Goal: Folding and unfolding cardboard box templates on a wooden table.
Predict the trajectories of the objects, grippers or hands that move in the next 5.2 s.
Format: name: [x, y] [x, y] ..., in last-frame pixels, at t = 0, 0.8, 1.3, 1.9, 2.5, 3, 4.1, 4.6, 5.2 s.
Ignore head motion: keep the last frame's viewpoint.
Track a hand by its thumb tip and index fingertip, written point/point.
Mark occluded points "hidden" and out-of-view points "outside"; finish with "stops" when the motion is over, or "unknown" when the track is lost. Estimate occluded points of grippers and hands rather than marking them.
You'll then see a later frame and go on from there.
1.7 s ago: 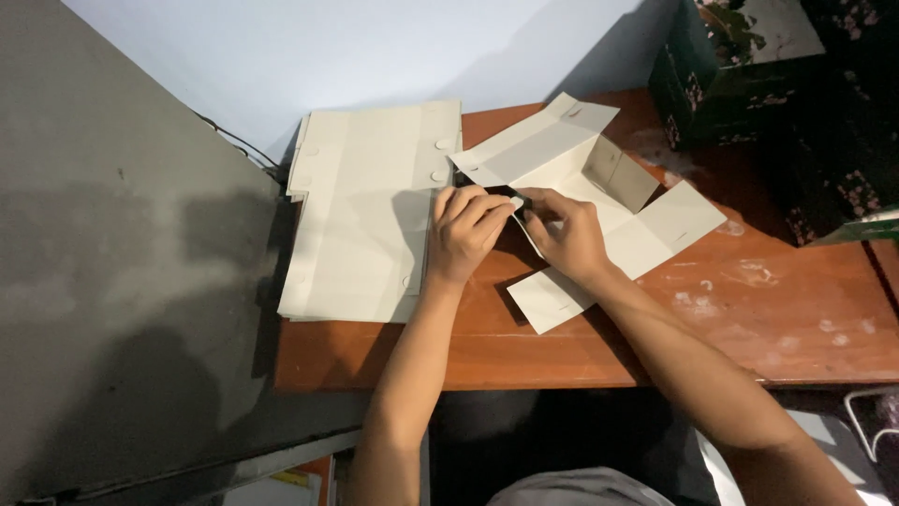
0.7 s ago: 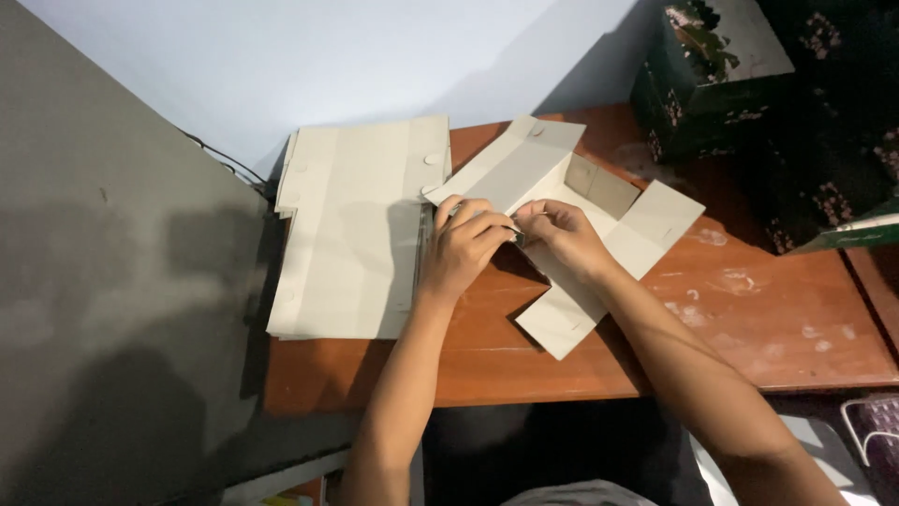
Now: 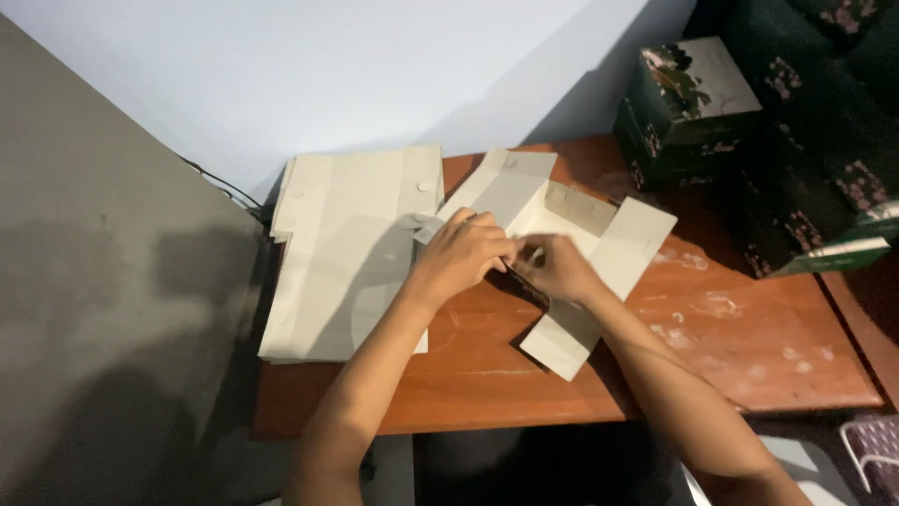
green printed folding cardboard box with cream interior: [551, 250] [535, 260] [533, 249] [520, 239] [518, 221] [510, 220] [515, 205] [526, 174] [531, 193]
left hand: [508, 267]/[502, 267] [526, 359]/[536, 332] [549, 320]/[536, 314] [506, 292]/[509, 296] [525, 317]/[494, 239] [521, 316]/[488, 254] [494, 253]/[464, 208] [488, 188]/[469, 157] [497, 192]/[479, 183]
right hand: [515, 261]/[512, 257] [626, 249]/[633, 230] [627, 270]/[632, 266] [601, 238]/[609, 222] [592, 254]/[607, 220] [576, 264]/[583, 250] [584, 247]/[598, 212] [578, 215]/[592, 192] [587, 207]/[593, 194]

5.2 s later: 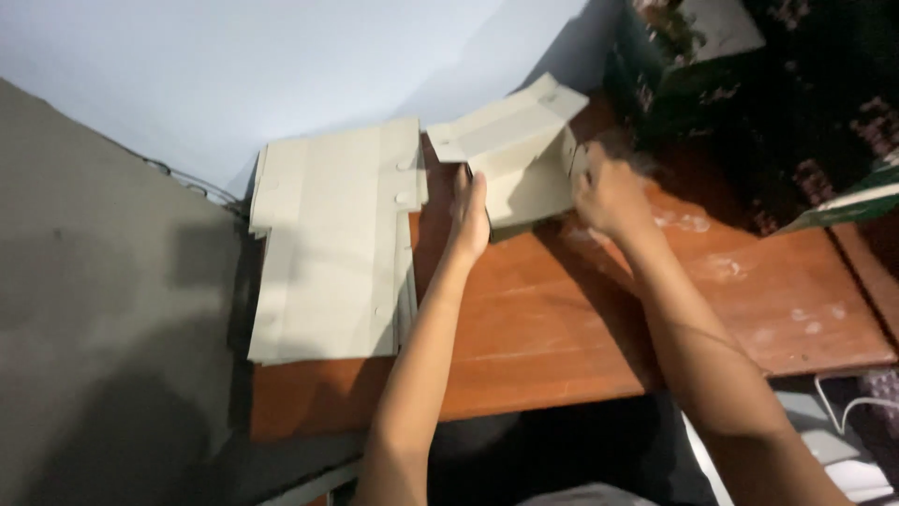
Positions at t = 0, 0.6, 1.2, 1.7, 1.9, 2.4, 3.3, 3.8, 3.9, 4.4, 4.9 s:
green printed folding cardboard box with cream interior: [520, 166] [523, 196] [514, 190] [513, 191] [514, 184] [513, 182] [521, 182] [526, 185] [527, 188] [533, 175] [530, 168]
left hand: [482, 168]/[464, 159] [485, 208]/[485, 212] [522, 196]/[493, 176] [581, 237]/[569, 225] [576, 231]/[568, 219] [570, 232]/[561, 222] [596, 238]/[580, 219] [547, 245]/[529, 205] [517, 257]/[488, 185] [499, 241]/[468, 172] [483, 227]/[491, 220]
right hand: [580, 177]/[587, 162] [570, 188]/[568, 186] [566, 199]/[582, 224] [577, 209]/[581, 226] [581, 207]/[579, 224] [589, 212]/[579, 224] [591, 213]/[592, 226] [598, 221]/[597, 220] [603, 217]/[598, 215] [489, 235]/[485, 223] [509, 244]/[497, 221]

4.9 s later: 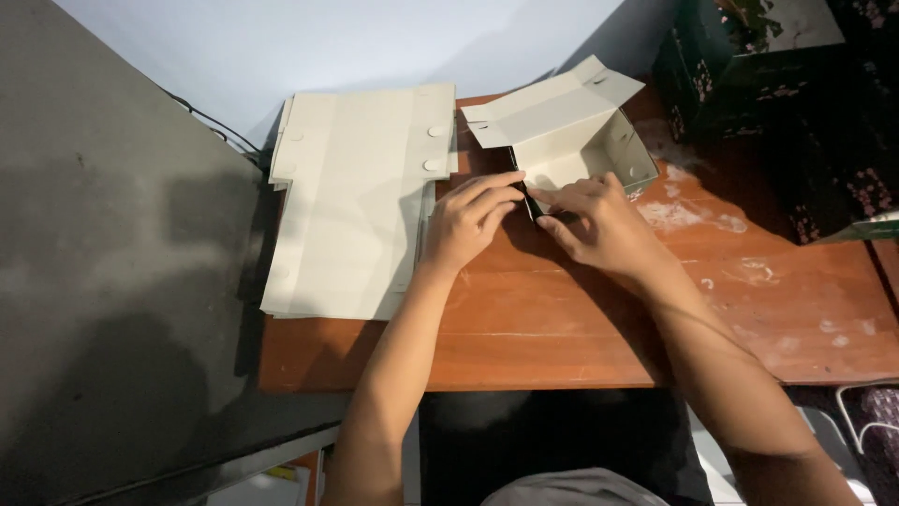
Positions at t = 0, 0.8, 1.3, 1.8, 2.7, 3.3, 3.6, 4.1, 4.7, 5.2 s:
green printed folding cardboard box with cream interior: [573, 148] [573, 154] [577, 157] [572, 154] [575, 149] [577, 168] [571, 171] [592, 202] [568, 191] [573, 195]
left hand: [516, 203]/[526, 197] [543, 211]/[550, 216] [549, 217]/[547, 226] [546, 218]/[545, 230] [556, 209]/[554, 225] [540, 224]/[549, 223] [548, 239]/[543, 226] [529, 251]/[539, 200] [489, 179]/[483, 174] [625, 130]/[675, 90]
right hand: [542, 223]/[532, 199] [563, 236]/[567, 224] [567, 232]/[568, 215] [571, 227]/[574, 221] [565, 232]/[569, 228] [561, 236]/[558, 235] [557, 238]/[564, 230] [631, 145]/[654, 126] [632, 139]/[621, 139] [650, 141]/[640, 141]

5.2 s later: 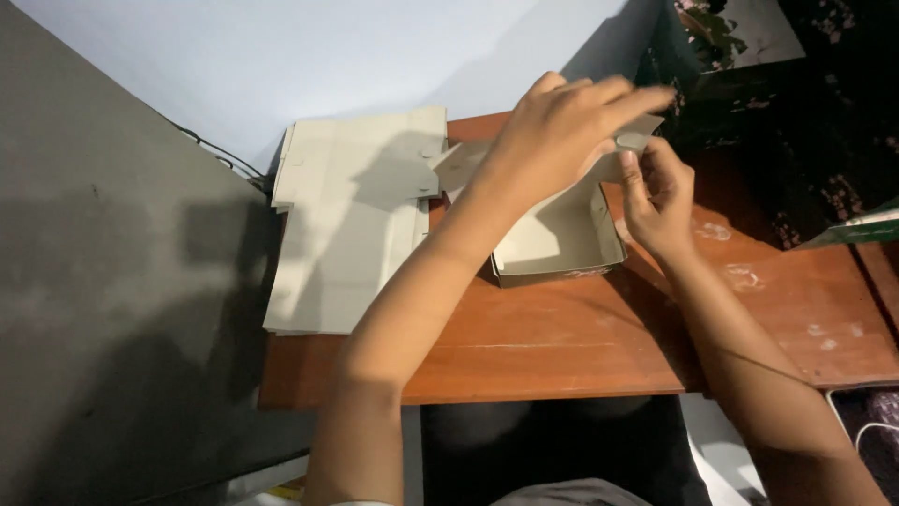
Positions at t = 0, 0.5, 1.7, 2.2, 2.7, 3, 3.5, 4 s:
green printed folding cardboard box with cream interior: [556, 208] [539, 207] [525, 205] [523, 210] [521, 206] [530, 204] [531, 209] [521, 201]
left hand: [602, 144]/[643, 106] [598, 177]/[607, 155] [591, 193]/[587, 192] [593, 198]/[589, 199] [589, 199]/[585, 188] [594, 204]/[597, 199] [624, 197]/[601, 187] [597, 184]/[591, 192]
right hand: [628, 154]/[619, 154] [624, 163]/[628, 153] [605, 180]/[607, 185] [605, 184]/[609, 185] [608, 191]/[605, 197] [598, 194]/[612, 176] [606, 185]/[622, 154] [592, 199]/[609, 159]

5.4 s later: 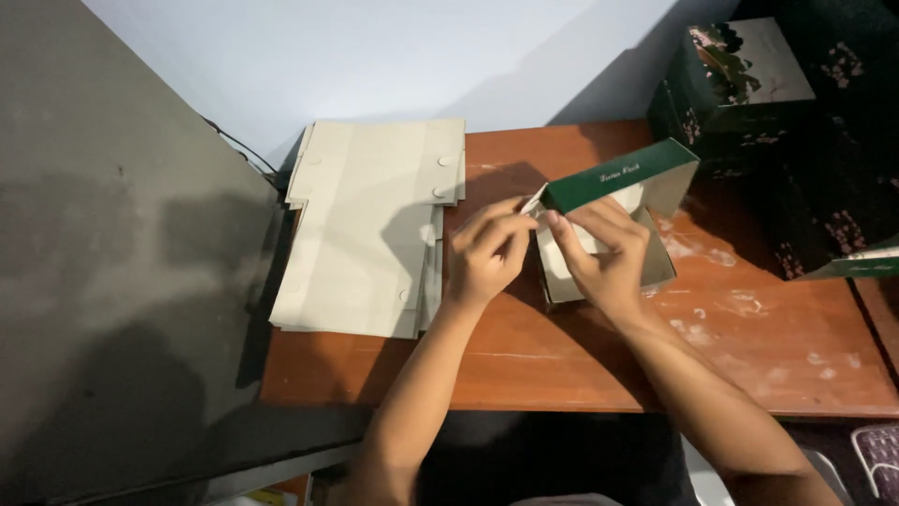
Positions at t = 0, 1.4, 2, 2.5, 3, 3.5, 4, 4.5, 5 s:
green printed folding cardboard box with cream interior: [611, 222] [605, 220] [610, 213] [575, 256] [574, 250] [573, 256] [568, 249] [566, 271] [568, 275]
left hand: [530, 214]/[536, 218] [550, 231]/[531, 243] [553, 226]/[548, 224] [502, 204]/[503, 211] [499, 217]/[494, 204] [505, 227]/[512, 211] [505, 212]/[508, 207] [483, 278]/[516, 242] [512, 305]/[514, 247]
right hand: [547, 216]/[550, 215] [561, 232]/[567, 233] [566, 229]/[573, 218] [586, 295]/[586, 282] [631, 227]/[623, 169] [659, 248]/[630, 216] [636, 231]/[628, 218] [642, 291]/[611, 242] [635, 299]/[605, 244]

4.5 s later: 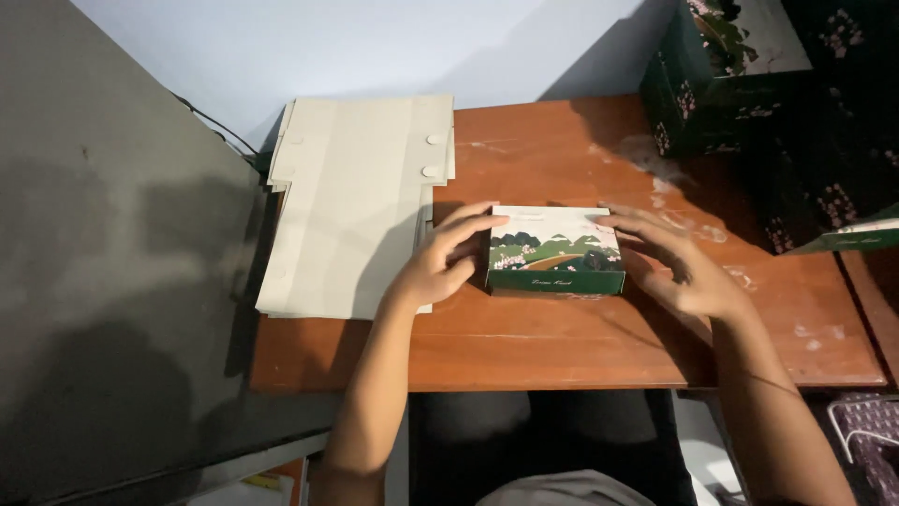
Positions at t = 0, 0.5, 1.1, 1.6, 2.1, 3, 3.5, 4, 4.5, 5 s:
green printed folding cardboard box with cream interior: [555, 250] [558, 254] [559, 243] [562, 244] [568, 237] [555, 235] [554, 243] [551, 243] [738, 50] [735, 21]
left hand: [471, 259]/[504, 221] [501, 285]/[503, 226] [510, 283]/[505, 222] [514, 270]/[507, 216] [525, 304]/[520, 221] [468, 222]/[496, 197] [486, 282]/[500, 219] [513, 303]/[515, 247] [494, 259]/[485, 208] [389, 334]/[403, 269]
right hand: [632, 269]/[601, 219] [624, 277]/[595, 222] [602, 279]/[617, 258] [603, 277]/[608, 263] [619, 257]/[635, 242] [615, 206]/[599, 190] [620, 257]/[585, 191] [605, 280]/[585, 234] [699, 118]/[770, 74] [710, 31]/outside

